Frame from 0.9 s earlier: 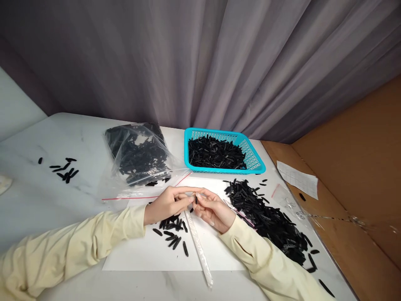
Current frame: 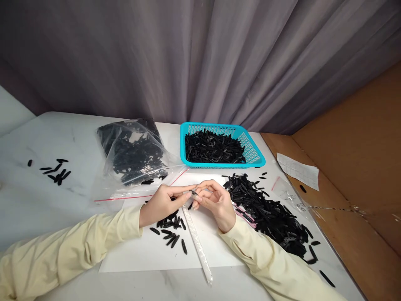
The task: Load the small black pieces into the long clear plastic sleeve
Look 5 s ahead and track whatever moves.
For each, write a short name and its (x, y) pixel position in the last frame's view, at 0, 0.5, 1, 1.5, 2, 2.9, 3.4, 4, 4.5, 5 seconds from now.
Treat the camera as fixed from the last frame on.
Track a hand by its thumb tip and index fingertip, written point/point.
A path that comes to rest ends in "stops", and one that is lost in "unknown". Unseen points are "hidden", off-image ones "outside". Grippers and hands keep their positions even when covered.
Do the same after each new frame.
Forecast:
small black piece: (194, 193) (194, 192) (193, 193) (196, 185) hidden hidden hidden hidden hidden hidden
left hand: (190, 194)/(197, 187) (188, 195)/(195, 186) (187, 195)/(196, 185) (188, 190)/(194, 182) (178, 178)/(193, 174) (182, 180)/(197, 181) (189, 196)/(198, 190) stops
right hand: (195, 197)/(200, 189) (197, 196)/(201, 188) (198, 193)/(199, 188) (201, 185)/(206, 181) (191, 184)/(185, 188) (179, 191)/(180, 193) (198, 194)/(198, 192) (201, 194)/(201, 190) stops

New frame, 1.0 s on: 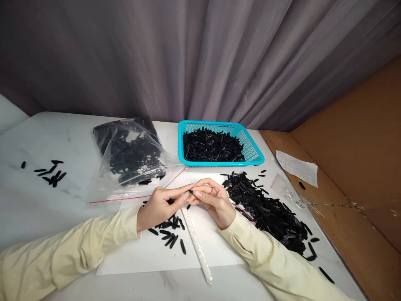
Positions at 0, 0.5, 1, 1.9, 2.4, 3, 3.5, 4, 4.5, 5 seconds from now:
left hand: (185, 195)/(194, 185) (186, 190)/(193, 181) (176, 178)/(191, 173) (179, 179)/(195, 181) (187, 196)/(196, 189) (187, 195)/(197, 188) (186, 197)/(197, 187) (186, 197)/(197, 189) (186, 200)/(197, 188) (187, 201)/(200, 190)
right hand: (196, 193)/(197, 187) (199, 185)/(205, 181) (189, 184)/(182, 188) (177, 191)/(178, 193) (196, 193)/(196, 192) (199, 193)/(200, 189) (198, 193)/(199, 190) (199, 193)/(201, 191) (200, 194)/(201, 192) (199, 196)/(199, 193)

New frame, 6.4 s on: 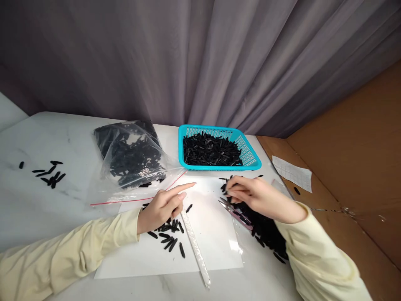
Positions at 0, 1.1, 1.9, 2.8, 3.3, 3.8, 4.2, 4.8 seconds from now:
left hand: (183, 194)/(195, 184) (182, 207)/(192, 187) (180, 198)/(194, 187) (186, 193)/(196, 188) (189, 199)/(198, 189) (189, 202)/(197, 191) (189, 200)/(195, 194) (188, 199)/(196, 190)
right hand: (229, 193)/(230, 195) (178, 205)/(174, 209) (181, 205)/(171, 211) (194, 199)/(192, 199) (196, 198)/(196, 198) (199, 201)/(194, 195) (198, 200)/(198, 190) (200, 196)/(198, 192)

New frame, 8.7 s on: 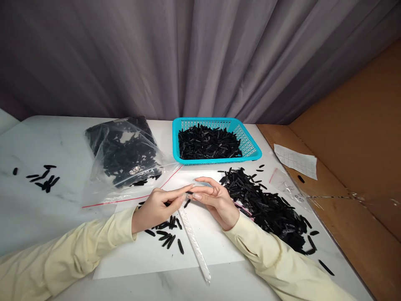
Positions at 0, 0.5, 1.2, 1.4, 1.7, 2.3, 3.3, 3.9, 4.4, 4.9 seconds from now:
long plastic-wrapped white stick with dark tip: (194, 242) (194, 242) (192, 244) (195, 246) (200, 248) (245, 211) (244, 192) (244, 208) (244, 220) (237, 232)
small black piece: (189, 193) (189, 192) (183, 189) (181, 190) (181, 190) (182, 193) (181, 192) (181, 193) (183, 193) hidden
left hand: (184, 197)/(194, 188) (184, 197)/(193, 186) (181, 189)/(180, 201) (180, 186)/(180, 200) (179, 185)/(180, 200) (181, 188)/(177, 203) (178, 189)/(164, 202) (178, 189)/(163, 202) (179, 190)/(170, 206) (179, 189)/(167, 205)
right hand: (196, 196)/(198, 180) (196, 193)/(197, 183) (185, 222)/(176, 210) (196, 226)/(177, 209) (220, 243)/(214, 228) (208, 220)/(210, 225) (192, 188)/(188, 188) (191, 196)/(188, 198) (188, 197)/(188, 206) (188, 198)/(185, 207)

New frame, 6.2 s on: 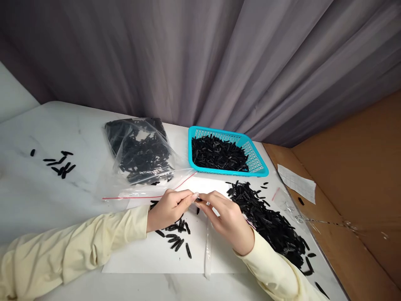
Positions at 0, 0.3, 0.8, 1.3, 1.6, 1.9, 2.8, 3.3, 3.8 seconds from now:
small black piece: hidden hidden hidden hidden hidden (187, 206) (201, 204) stops
left hand: (195, 196)/(182, 208) (195, 197)/(182, 211) (193, 190)/(185, 219) (188, 181)/(203, 188) (192, 192)/(204, 193) (198, 191)/(206, 200) (200, 199)/(205, 193) (200, 198)/(207, 193) (198, 196)/(204, 195)
right hand: (201, 204)/(195, 201) (204, 204)/(197, 205) (245, 149)/(242, 149) (188, 207)/(184, 206) (183, 210)/(180, 217) (192, 206)/(192, 209) (206, 206)/(202, 203) (202, 208)/(199, 209) (204, 206)/(196, 212)

